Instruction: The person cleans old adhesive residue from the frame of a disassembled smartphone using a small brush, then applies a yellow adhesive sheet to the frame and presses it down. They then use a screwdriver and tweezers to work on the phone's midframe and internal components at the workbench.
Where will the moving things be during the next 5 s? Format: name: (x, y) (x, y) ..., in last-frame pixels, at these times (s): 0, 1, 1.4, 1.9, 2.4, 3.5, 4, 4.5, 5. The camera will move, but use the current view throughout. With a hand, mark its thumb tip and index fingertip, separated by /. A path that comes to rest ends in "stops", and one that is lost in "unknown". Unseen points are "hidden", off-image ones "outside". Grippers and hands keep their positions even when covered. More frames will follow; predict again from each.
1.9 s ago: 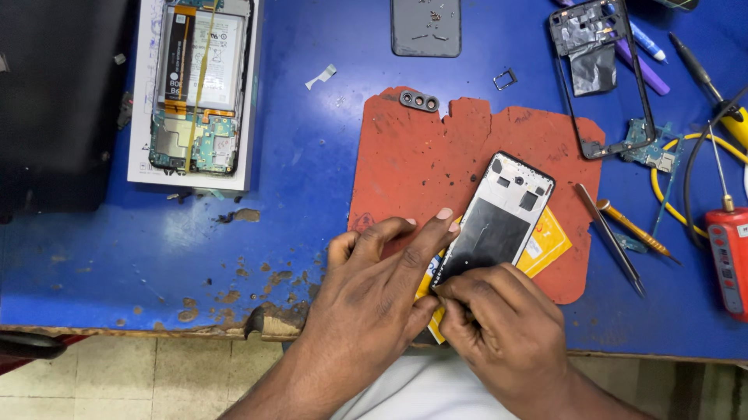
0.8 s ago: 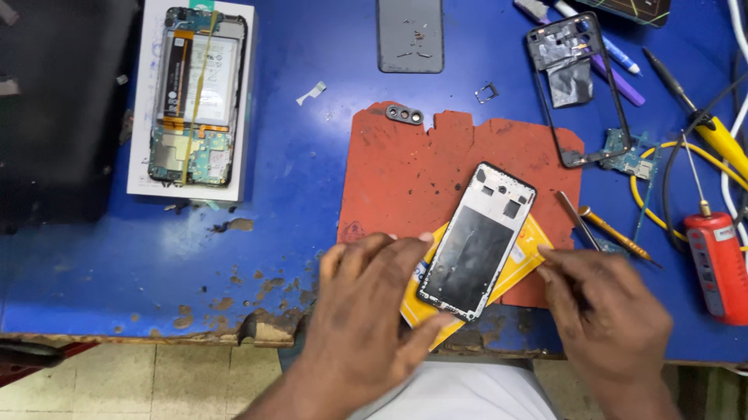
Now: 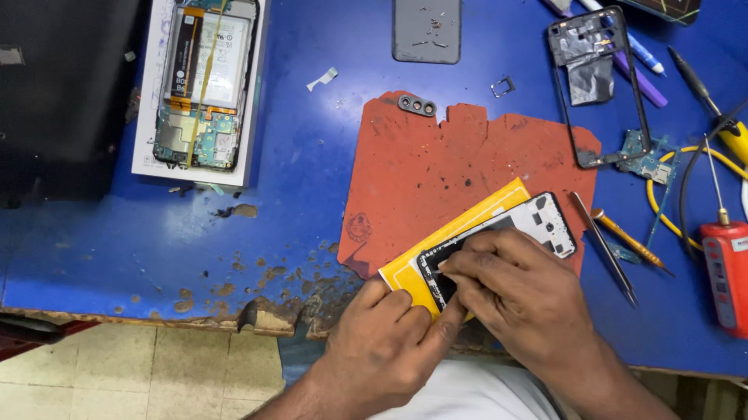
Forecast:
silver and black phone midframe: (498, 252) (510, 279) (507, 282) stops
flat yellow package: (466, 253) (472, 283) (472, 283) (472, 283) (472, 283) (472, 283) (478, 296) (483, 293) (483, 303)
small thin metal blade: hidden hidden hidden hidden hidden (450, 291) (485, 280) (439, 300) (441, 303)
left hand: (437, 340)/(458, 306) (445, 373)/(449, 350) (444, 375)/(451, 349) (444, 375)/(451, 351) (443, 376)/(450, 351) (439, 372)/(458, 335) (439, 348)/(423, 286) (429, 323)/(427, 290) (430, 325)/(426, 293)
right hand: (458, 280)/(455, 259) (456, 295)/(467, 287) (448, 301)/(456, 292) (448, 303)/(456, 297) (446, 302)/(457, 299) (465, 292)/(469, 285) (499, 295)/(504, 279) (450, 310)/(455, 297) (447, 309)/(455, 303)

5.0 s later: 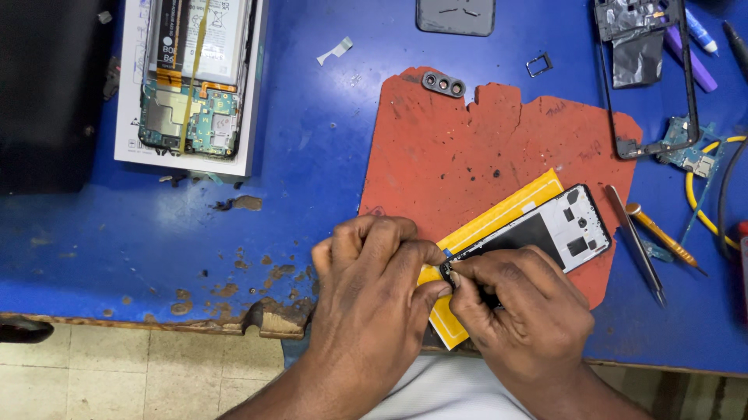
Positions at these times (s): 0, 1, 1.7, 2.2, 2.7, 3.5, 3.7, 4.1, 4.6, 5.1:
silver and black phone midframe: (525, 247) (525, 255) (525, 258) (525, 259) (524, 260) (527, 266) (525, 264) stops
small thin metal blade: (451, 266) hidden hidden hidden hidden (474, 265) (473, 265) (471, 264) (469, 263) (478, 260)
left hand: (439, 289)/(436, 254) (439, 294)/(437, 260) (439, 298)/(437, 262) (439, 299)/(436, 264) (440, 303)/(433, 264) (481, 338)/(437, 250) (476, 338)/(437, 253) (467, 337)/(436, 254) (478, 337)/(434, 257) (479, 339)/(430, 259)
right hand: (458, 273)/(467, 266) (459, 276)/(472, 275) (463, 277)/(476, 274) (462, 279)/(476, 277) (463, 278)/(478, 275) (480, 276)/(494, 265) (466, 275)/(481, 266) (465, 276)/(476, 266) (473, 271)/(489, 266) (485, 272)/(496, 265)

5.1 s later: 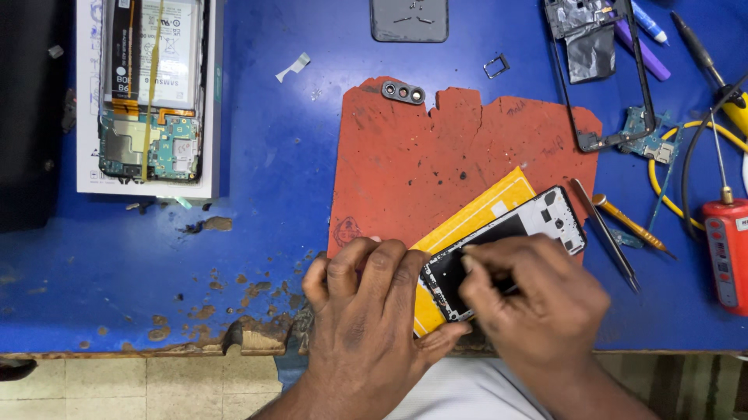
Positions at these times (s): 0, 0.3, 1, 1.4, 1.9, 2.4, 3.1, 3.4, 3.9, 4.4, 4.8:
silver and black phone midframe: (503, 253) (501, 254) (495, 259) (492, 259) (491, 259) (483, 260) (479, 262) (480, 263) (480, 264) (471, 262) (469, 268)
small thin metal blade: (460, 249) (465, 247) (477, 241) (460, 248) (458, 246) (490, 225) (527, 204) (508, 216) (475, 236) hidden hidden
left hand: (468, 327)/(414, 252) (456, 330)/(412, 255) (463, 332)/(402, 259) (458, 333)/(399, 261) (456, 335)/(398, 261) (454, 338)/(396, 265) (450, 340)/(390, 267) (448, 341)/(386, 269) (449, 338)/(387, 266) (437, 338)/(382, 266) (424, 335)/(378, 249)
right hand: (469, 261)/(479, 252) (448, 273)/(458, 265) (488, 252)/(499, 248) (471, 260)/(480, 254) (468, 257)/(480, 253) (503, 236)/(515, 231) (539, 212)/(550, 206) (549, 202)/(558, 204) (492, 250)/(496, 241) (565, 214)/(577, 211) (661, 245)/(673, 232)

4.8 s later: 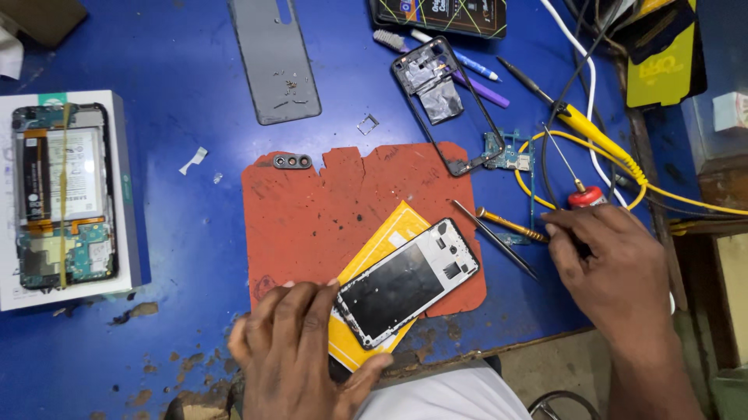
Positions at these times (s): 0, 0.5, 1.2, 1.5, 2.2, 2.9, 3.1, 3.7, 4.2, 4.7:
silver and black phone midframe: (406, 283) (407, 283) (407, 280) (404, 280) (407, 276) (404, 277) (404, 277) (408, 276) (407, 277) (397, 271)
flat yellow package: (380, 285) (375, 282) (381, 276) (380, 271) stops
purple toothbrush: (453, 76) (462, 74) (499, 91) (410, 254) (538, 221) (558, 290) (570, 267) (443, 304) (528, 278) (564, 225)
black plastic phone frame: (448, 106) (448, 106) (441, 124) stops
left hand: (382, 354)/(322, 285) (360, 342)/(335, 261) (373, 335)/(332, 246) (371, 335)/(320, 243) (369, 335)/(324, 243) (366, 340)/(322, 246) (365, 339)/(320, 247) (367, 335)/(326, 246) (369, 332)/(336, 249) (360, 331)/(324, 246)
right hand: (551, 227)/(554, 214) (501, 87)/(493, 67) (571, 121)/(559, 96) (461, 250)/(449, 230) (585, 222)/(583, 210) (588, 301)/(582, 286) (610, 283)/(609, 271) (481, 325)/(468, 296) (568, 285)/(568, 274) (593, 245)/(596, 229)

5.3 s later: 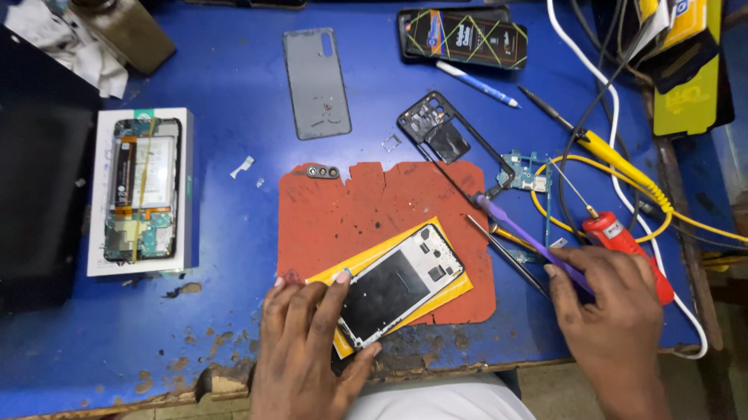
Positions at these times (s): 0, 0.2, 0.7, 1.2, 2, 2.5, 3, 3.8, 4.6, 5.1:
silver and black phone midframe: (397, 286) (403, 296) (432, 268) (395, 287) (396, 286) stops
small thin metal blade: (559, 244) hidden hidden hidden hidden hidden hidden (453, 380) (394, 283) (358, 278)
left hand: (371, 348)/(338, 276) (398, 355)/(353, 297) (427, 407)/(380, 368) (372, 339)/(343, 265) (368, 331)/(344, 261) (365, 332)/(341, 264) (373, 337)/(367, 297) (428, 388)/(428, 381) (374, 379)/(367, 353) (354, 334)/(325, 288)
right hand: (555, 270)/(567, 256) (484, 311)/(491, 290) (454, 270)/(450, 229) (479, 248)/(464, 232) (567, 260)/(577, 251) (572, 269)/(582, 258) (539, 297)/(538, 286) (455, 397)/(452, 381) (401, 293)/(390, 276) (349, 280)/(350, 266)

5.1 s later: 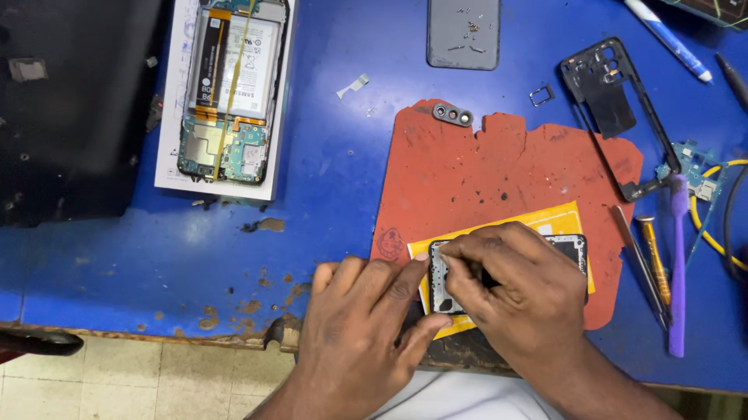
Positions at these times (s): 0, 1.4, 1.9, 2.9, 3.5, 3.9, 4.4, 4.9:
left hand: (446, 322)/(422, 263) (444, 321)/(433, 272) (432, 326)/(434, 316) (448, 326)/(432, 315) stops

